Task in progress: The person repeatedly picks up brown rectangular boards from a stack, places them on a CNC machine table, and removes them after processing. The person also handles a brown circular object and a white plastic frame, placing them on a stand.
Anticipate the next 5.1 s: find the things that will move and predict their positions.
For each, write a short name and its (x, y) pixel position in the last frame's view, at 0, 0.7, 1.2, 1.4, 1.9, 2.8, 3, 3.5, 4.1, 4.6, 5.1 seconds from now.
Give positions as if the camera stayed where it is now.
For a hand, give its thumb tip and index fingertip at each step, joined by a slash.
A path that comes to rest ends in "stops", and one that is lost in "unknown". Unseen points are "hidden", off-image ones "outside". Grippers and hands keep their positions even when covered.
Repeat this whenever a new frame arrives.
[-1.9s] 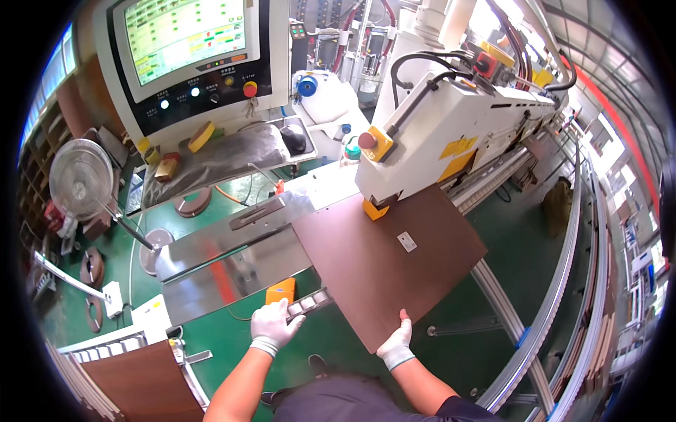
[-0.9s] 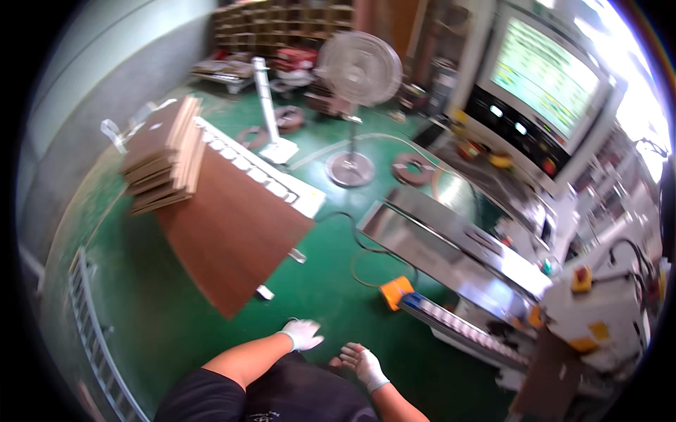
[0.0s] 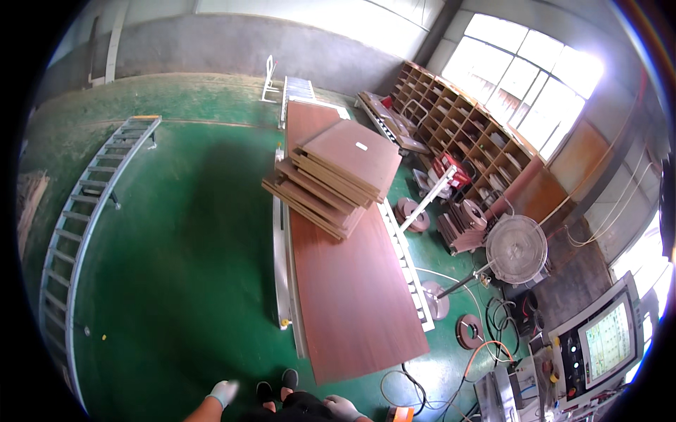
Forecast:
brown board with white label: (354, 154) (354, 154) (356, 154) (359, 154) (343, 181) (382, 360) (403, 415) outside outside outside outside
left hand: (236, 384)/(234, 391) (248, 219)/(243, 227) (301, 148)/(298, 159) (305, 150)/(304, 159) (306, 233)/(309, 241) (324, 290)/(331, 299) (366, 348)/(372, 357) (401, 373)/(404, 380) (425, 405)/(422, 410) (426, 418)/outside outside
right hand: (325, 402)/(324, 400) (307, 362)/(322, 347) (319, 365)/(317, 367) (307, 344)/(304, 345) (336, 224)/(329, 229) outside outside outside outside outside outside

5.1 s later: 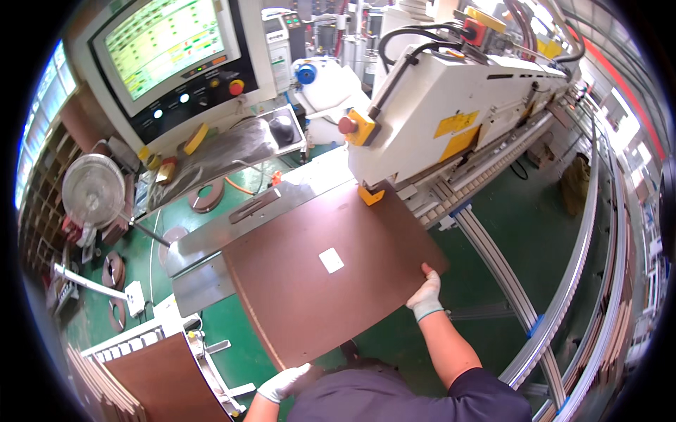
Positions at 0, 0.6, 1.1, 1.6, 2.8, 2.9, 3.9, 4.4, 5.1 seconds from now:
brown board with white label: (332, 266) (249, 316) (483, 391) stops
stack of brown boards: (100, 390) (100, 390) (100, 390) (100, 390) (100, 390) (100, 390) outside outside (131, 413)
left hand: (307, 363)/(319, 364) (358, 358)/(358, 342) (211, 365)/(221, 359) outside outside outside outside outside outside
right hand: (425, 263)/(411, 259) (388, 287)/(374, 283) (381, 296)/(366, 298) (222, 366)/(220, 358) (197, 418)/(184, 405) (196, 417)/(184, 405) (133, 383)/(139, 378) (134, 384)/(136, 379) (136, 351)/(132, 348)

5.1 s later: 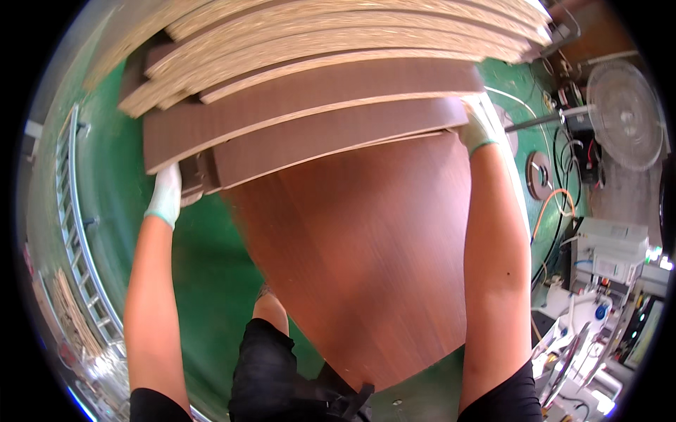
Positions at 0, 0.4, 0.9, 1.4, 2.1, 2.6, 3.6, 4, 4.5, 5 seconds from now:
brown board with white label: (121, 32) (218, 34) (390, 207) (424, 181) (467, 326) (478, 412) (533, 421) (532, 412) (529, 417) outside
stack of brown boards: (312, 79) (347, 161) (384, 255) (477, 297) stops
left hand: (175, 143)/(193, 156) (192, 236)/(205, 234) (255, 332)/(256, 322) (265, 368)/(274, 356) outside outside (478, 421)/(479, 413) (465, 419)/(461, 410) outside outside
right hand: (455, 114)/(455, 100) (465, 161)/(462, 153) (494, 249)/(486, 236) (487, 333)/(478, 336) outside/(411, 418) outside outside outside/(483, 412) (479, 419)/(478, 412) outside

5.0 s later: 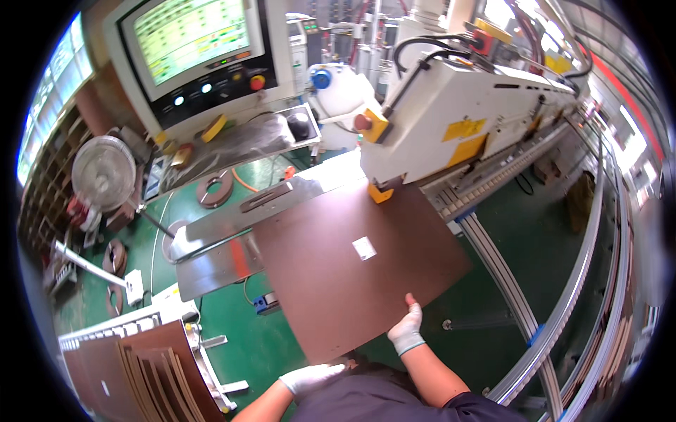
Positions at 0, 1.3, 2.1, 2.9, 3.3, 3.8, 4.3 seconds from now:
brown board with white label: (357, 258) hidden hidden (534, 162) stops
brown board with white label: (103, 385) (111, 391) (112, 406) (114, 403) (131, 390) (197, 334) (261, 291)
left hand: (342, 369)/(344, 371) outside outside outside outside/(179, 409) (208, 372)/(210, 358) (232, 358)/(246, 354)
right hand: (410, 294)/(396, 290) (222, 375)/(228, 376) (140, 344)/(139, 334) (194, 378)/(201, 373) (281, 362)/(282, 355) (349, 307)/(350, 305) (358, 305)/(353, 300)

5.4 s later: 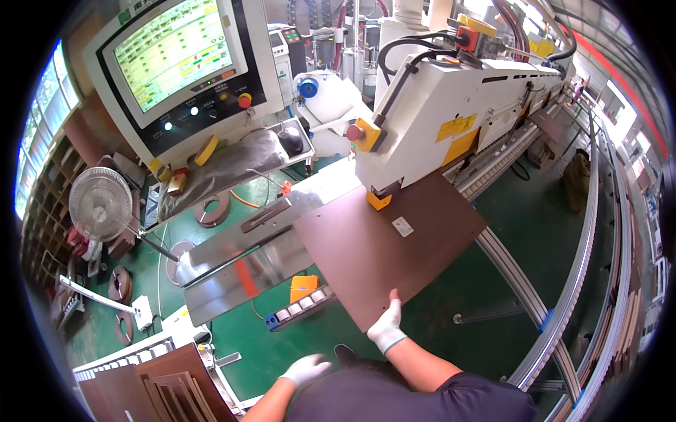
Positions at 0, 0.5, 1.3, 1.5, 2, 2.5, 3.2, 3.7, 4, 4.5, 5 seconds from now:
brown board with white label: (391, 241) (406, 230) (528, 166) stops
brown board with white label: (118, 401) (118, 401) hidden hidden outside outside (206, 380) (281, 340) (306, 310) (360, 270) (431, 227)
left hand: (326, 366)/(320, 359) (229, 412)/(231, 410) outside outside outside outside (212, 400)/(225, 404) (227, 378)/(243, 375) (246, 371)/(264, 375) (311, 343)/(324, 353) (307, 314)/(295, 296)
right hand: (397, 287)/(380, 284) (441, 256)/(428, 250) (242, 385)/(246, 387) (198, 418)/(204, 416) (209, 404)/(211, 398) (269, 380)/(273, 373) (374, 334)/(374, 331) (363, 342)/(349, 338) (361, 337)/(354, 335) (431, 292)/(416, 286) (413, 299)/(403, 302)

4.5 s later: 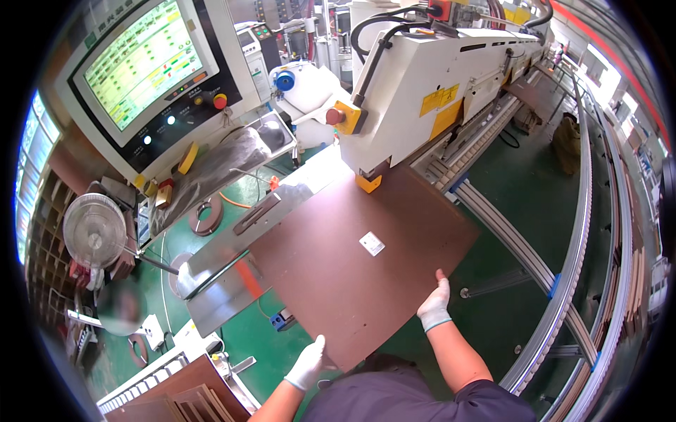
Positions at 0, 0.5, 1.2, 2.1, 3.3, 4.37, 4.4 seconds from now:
brown board with white label: (364, 253) (419, 209) (530, 105) stops
brown board with white label: (143, 411) hidden hidden outside outside (296, 308) (302, 304)
left hand: (323, 335)/(337, 344) (315, 306)/(301, 289) (282, 313)/(268, 294) outside outside (317, 394)/(322, 387) (322, 393)/(326, 388)
right hand: (438, 270)/(423, 266) (421, 280)/(411, 284) (401, 280)/(393, 280) (180, 395)/(168, 383) (304, 389)/(304, 379) (355, 334)/(347, 335) (360, 331)/(351, 331)

